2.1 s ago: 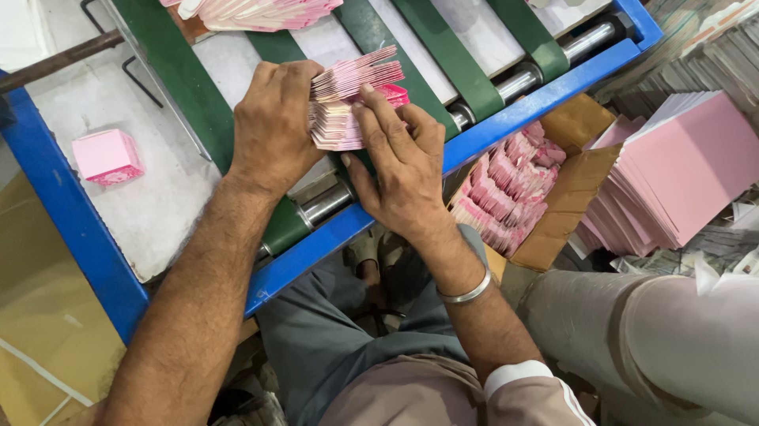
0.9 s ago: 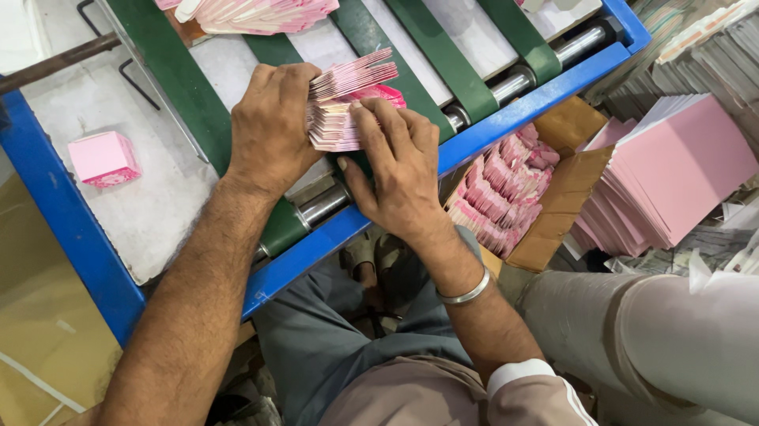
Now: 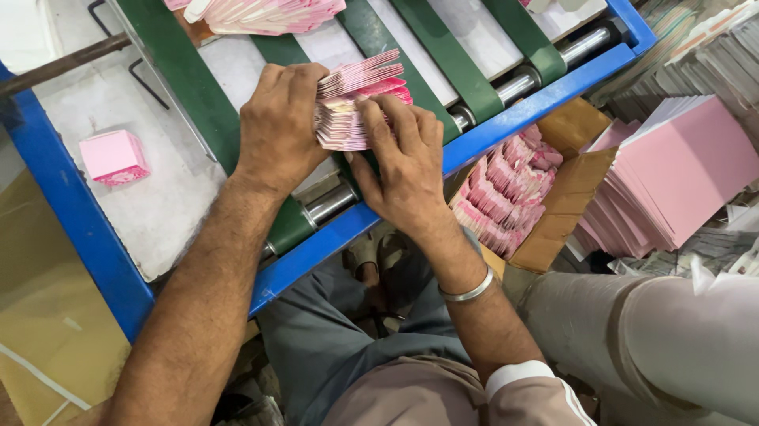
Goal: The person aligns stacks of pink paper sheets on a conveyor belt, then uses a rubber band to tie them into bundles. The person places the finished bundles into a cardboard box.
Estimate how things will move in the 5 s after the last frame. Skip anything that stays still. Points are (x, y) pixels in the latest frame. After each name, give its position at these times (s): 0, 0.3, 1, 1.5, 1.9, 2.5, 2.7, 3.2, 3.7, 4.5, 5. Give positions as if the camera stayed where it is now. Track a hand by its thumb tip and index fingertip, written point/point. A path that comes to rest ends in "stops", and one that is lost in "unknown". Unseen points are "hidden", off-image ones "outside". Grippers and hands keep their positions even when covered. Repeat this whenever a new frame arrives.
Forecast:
left hand: (348, 112)/(322, 73) (347, 115)/(324, 72) (350, 115)/(322, 74) (347, 111)/(322, 72) (352, 121)/(323, 76) (340, 113)/(324, 78) (344, 113)/(324, 77) (345, 122)/(322, 69) (342, 127)/(321, 74) (341, 124)/(323, 70) (339, 120)/(322, 71)
right hand: (353, 154)/(363, 99) (352, 157)/(359, 101) (351, 156)/(360, 101) (355, 155)/(361, 103) (355, 158)/(366, 91) (359, 152)/(361, 89) (362, 154)/(362, 93) (361, 155)/(360, 96) (367, 150)/(370, 72) (364, 146)/(362, 81) (363, 145)/(361, 80)

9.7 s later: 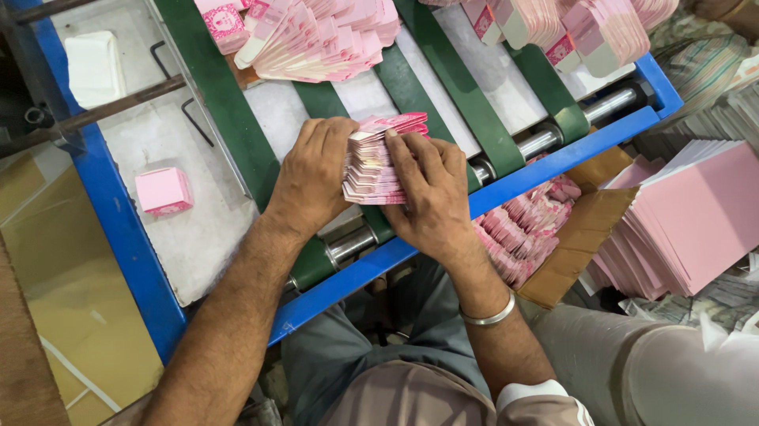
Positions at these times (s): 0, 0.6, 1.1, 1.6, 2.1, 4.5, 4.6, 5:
stack of pink paper carton blanks: (378, 159) (377, 159) (390, 162) (389, 168) (392, 164) (388, 158) (382, 154) (385, 141)
left hand: (365, 167)/(354, 125) (362, 172)/(360, 123) (362, 181)/(366, 130) (364, 191)/(367, 134) (372, 191)/(367, 132) (368, 183)/(357, 130) (368, 188)/(356, 128) (376, 178)/(359, 124)
right hand: (385, 198)/(391, 133) (388, 195)/(391, 136) (363, 38)/(375, 22) (296, 50)/(283, 36) (304, 38)/(293, 34) outside outside (413, 63)/(410, 57)

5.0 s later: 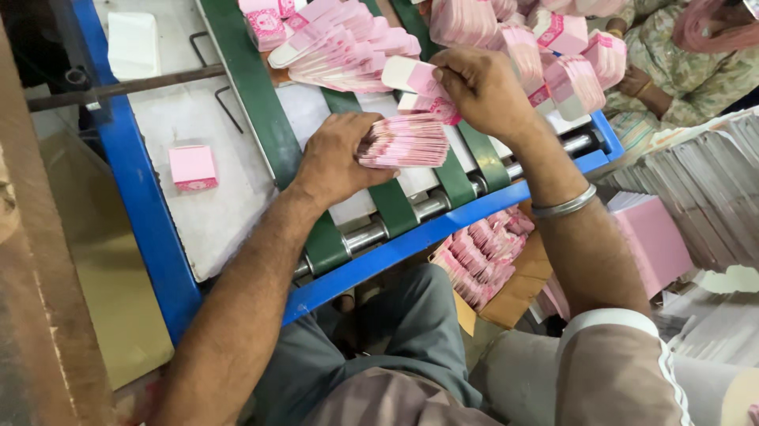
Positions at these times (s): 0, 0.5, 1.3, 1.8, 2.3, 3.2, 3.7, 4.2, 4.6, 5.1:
stack of pink paper carton blanks: (403, 141) (402, 143) (401, 145) (400, 145) (403, 150) (400, 155) (385, 132) (374, 141) (367, 138) (365, 140)
single pink carton blank with white flap: (423, 86) (440, 50) (450, 96) (418, 99) (409, 90) (396, 119) hidden hidden hidden hidden
left hand: (392, 174)/(382, 122) (392, 179)/(382, 125) (389, 178)/(382, 125) (393, 178)/(383, 124) (387, 180)/(388, 127) (383, 186)/(383, 127) (377, 174)/(362, 117) (368, 195)/(324, 96) (357, 187)/(310, 89) (358, 186)/(306, 93)
right hand: (438, 74)/(435, 68) (465, 57)/(466, 48) (469, 103)/(467, 88) (431, 103)/(415, 102) (451, 112)/(458, 58) (423, 124)/(405, 114) (430, 138)/(411, 99) (397, 184)/(408, 105) (389, 183)/(399, 105) (382, 182)/(401, 100)

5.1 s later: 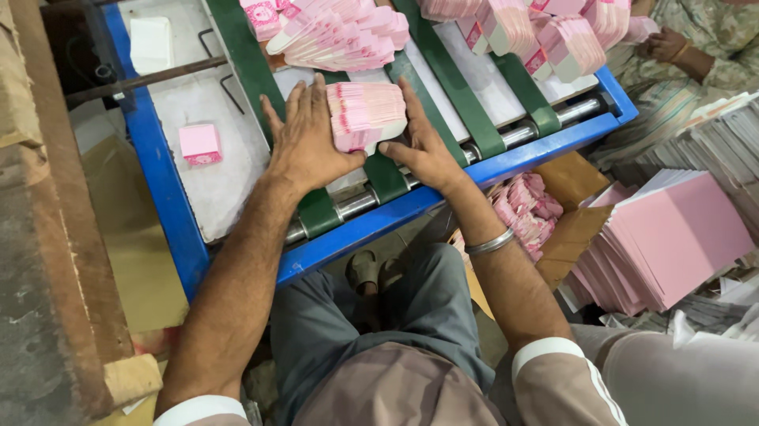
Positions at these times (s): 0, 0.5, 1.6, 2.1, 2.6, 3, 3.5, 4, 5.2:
stack of pink paper carton blanks: (365, 115) (368, 114) (381, 114) (381, 114) (368, 115) (380, 108) (369, 110) (375, 119) (363, 120)
left hand: (361, 159)/(313, 75) (360, 158)/(323, 79) (378, 160)/(347, 89) (377, 158)/(350, 107) (375, 158)/(350, 107) (384, 136)/(335, 53) (372, 101)/(358, 78) (373, 109)/(378, 89) (375, 132)/(365, 93)
right hand: (381, 152)/(397, 77) (380, 146)/(395, 80) (384, 145)/(405, 88) (384, 152)/(405, 69) (353, 148)/(364, 90) (386, 105)/(397, 85) (376, 117)/(395, 99) (382, 131)/(402, 113) (379, 123)/(382, 114)

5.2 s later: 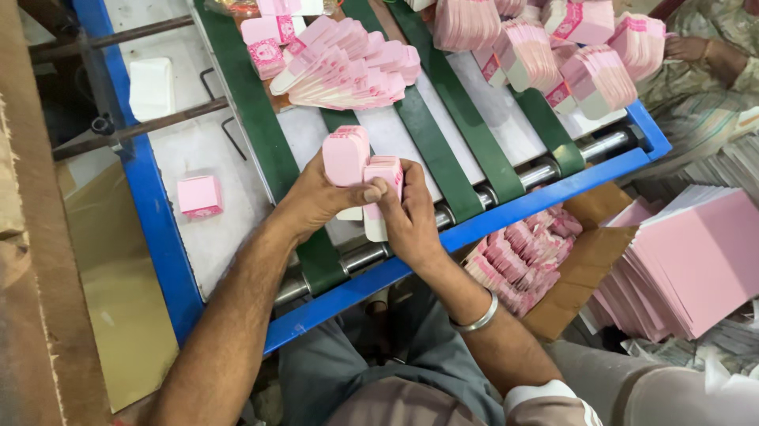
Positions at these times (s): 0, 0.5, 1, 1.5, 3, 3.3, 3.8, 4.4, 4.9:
stack of pink paper carton blanks: (363, 175) (329, 157) (271, 136) (271, 135) (406, 341) (418, 333) (405, 335) (393, 316) (396, 392)
orange rubber band: hidden hidden hidden hidden (451, 396) (439, 387) (458, 354) (446, 357) (456, 368)
left hand: (375, 192)/(364, 142) (340, 179)/(328, 127) (284, 152)/(265, 120) (285, 158)/(264, 119) (415, 373)/(399, 315) (433, 371)/(411, 303) (410, 366)/(396, 296) (366, 322)/(365, 268) (357, 399)/(394, 338)
right hand: (379, 181)/(383, 165) (413, 52)/(416, 57) unknown

